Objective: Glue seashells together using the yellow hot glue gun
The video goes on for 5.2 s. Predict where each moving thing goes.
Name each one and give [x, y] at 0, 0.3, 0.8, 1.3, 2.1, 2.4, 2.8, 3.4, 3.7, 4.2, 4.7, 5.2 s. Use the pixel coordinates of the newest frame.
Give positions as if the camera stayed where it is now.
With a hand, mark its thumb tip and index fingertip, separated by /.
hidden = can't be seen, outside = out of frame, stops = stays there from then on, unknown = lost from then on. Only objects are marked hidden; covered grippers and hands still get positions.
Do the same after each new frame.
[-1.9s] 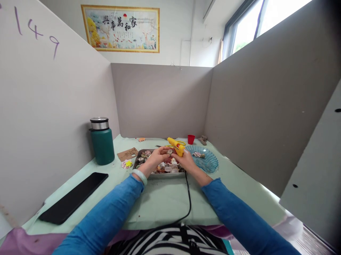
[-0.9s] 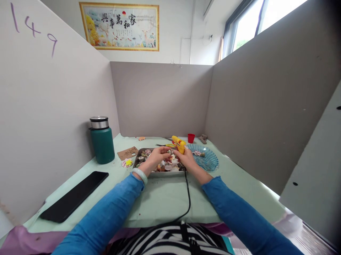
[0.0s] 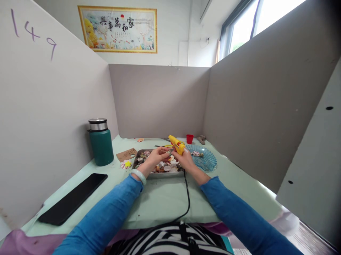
yellow hot glue gun: [177, 145] [177, 145] [177, 145] [178, 145] [178, 145] [178, 144] [173, 149] [169, 163] stops
small speckled seashell cluster: [170, 152] [170, 152] [170, 153] [171, 151] [171, 152] [168, 152] [161, 147] [169, 149] stops
left hand: [172, 153]/[169, 151] [172, 154]/[169, 151] [173, 155]/[170, 153] [174, 158]/[173, 153] [174, 159]/[170, 154] [171, 153]/[168, 152] [161, 143]/[161, 147] [170, 150]/[168, 148] [171, 153]/[169, 149] stops

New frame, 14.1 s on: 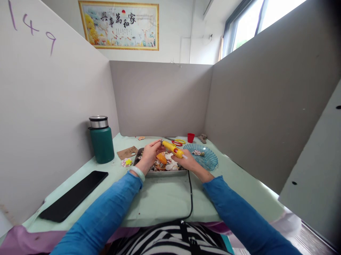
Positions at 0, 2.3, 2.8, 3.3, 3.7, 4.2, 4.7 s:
yellow hot glue gun: [173, 149] [168, 162] [168, 162] [168, 162] [166, 161] [170, 148] [169, 153]

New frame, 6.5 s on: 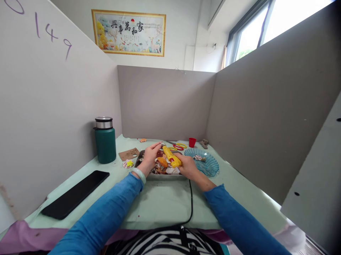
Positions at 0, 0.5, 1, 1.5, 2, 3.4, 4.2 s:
yellow hot glue gun: [172, 157] [172, 157] [172, 157] [172, 157] [172, 157] [170, 161] [172, 167]
small speckled seashell cluster: [162, 144] [163, 145] [162, 144] [162, 145] [163, 145] [157, 142] [173, 152]
left hand: [164, 144]/[164, 142] [165, 146]/[165, 143] [164, 144]/[163, 142] [164, 146]/[165, 142] [164, 146]/[165, 142] [159, 142]/[158, 140] [174, 151]/[174, 149]
right hand: [178, 165]/[171, 158] [178, 164]/[171, 156] [178, 165]/[171, 158] [178, 164]/[171, 158] [178, 164]/[171, 157] [173, 167]/[171, 160] [175, 155]/[173, 151]

